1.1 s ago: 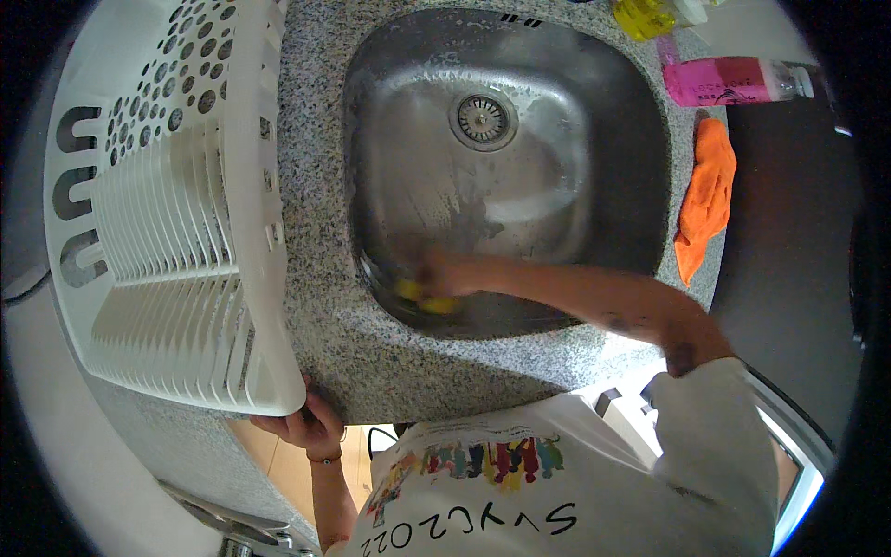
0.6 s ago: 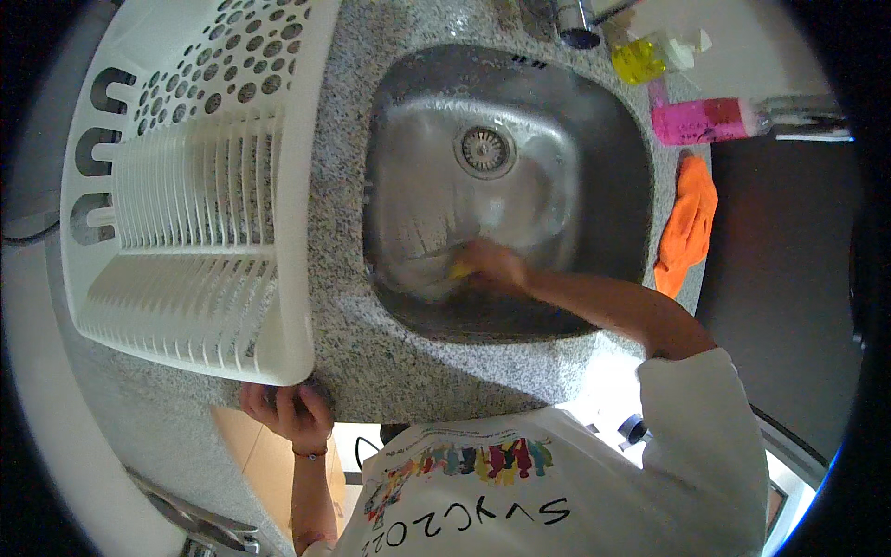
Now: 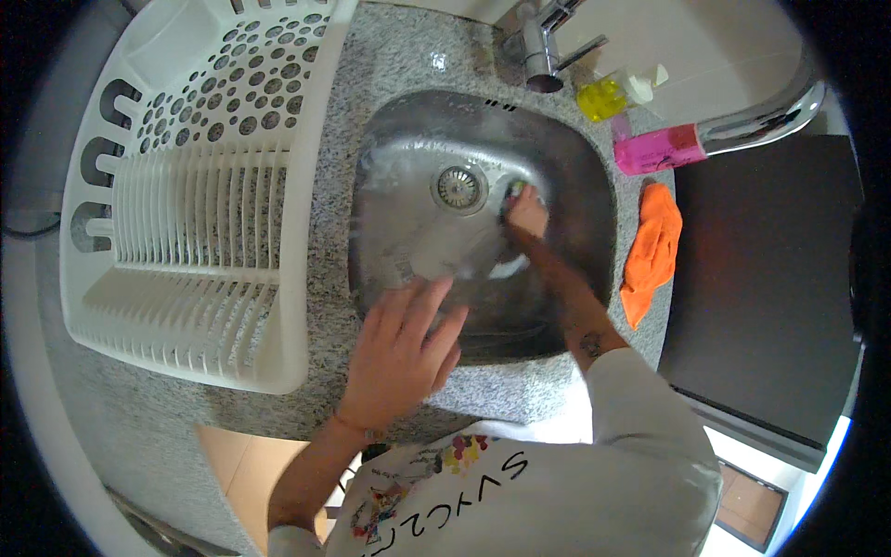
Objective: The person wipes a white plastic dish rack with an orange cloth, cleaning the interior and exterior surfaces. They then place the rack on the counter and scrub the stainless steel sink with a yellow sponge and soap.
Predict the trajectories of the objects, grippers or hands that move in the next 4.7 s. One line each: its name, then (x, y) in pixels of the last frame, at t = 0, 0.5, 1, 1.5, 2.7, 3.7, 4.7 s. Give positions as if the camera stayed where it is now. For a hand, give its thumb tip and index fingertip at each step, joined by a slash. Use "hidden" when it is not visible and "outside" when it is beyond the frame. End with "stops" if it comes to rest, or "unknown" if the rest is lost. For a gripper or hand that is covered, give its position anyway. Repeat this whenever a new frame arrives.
yellow sponge: (517, 192) (459, 140) (544, 136) (553, 336) (552, 73) (583, 88) (502, 83)
white plastic dish rack: (202, 195) (202, 195) (202, 195) (202, 195) (202, 195) (202, 195) (155, 367)
left hand: (441, 342)/(449, 311) (417, 190)/(404, 134) (424, 120)/(429, 62) (416, 123)/(419, 62) (415, 139)/(415, 70) (157, 331)/(83, 345) (209, 509)/(171, 496)
right hand: (514, 213)/(519, 206) (468, 161)/(455, 150) (563, 165)/(559, 159) (564, 324)/(567, 320) (534, 54)/(556, 58) (610, 81)/(597, 73) (521, 51)/(509, 54)

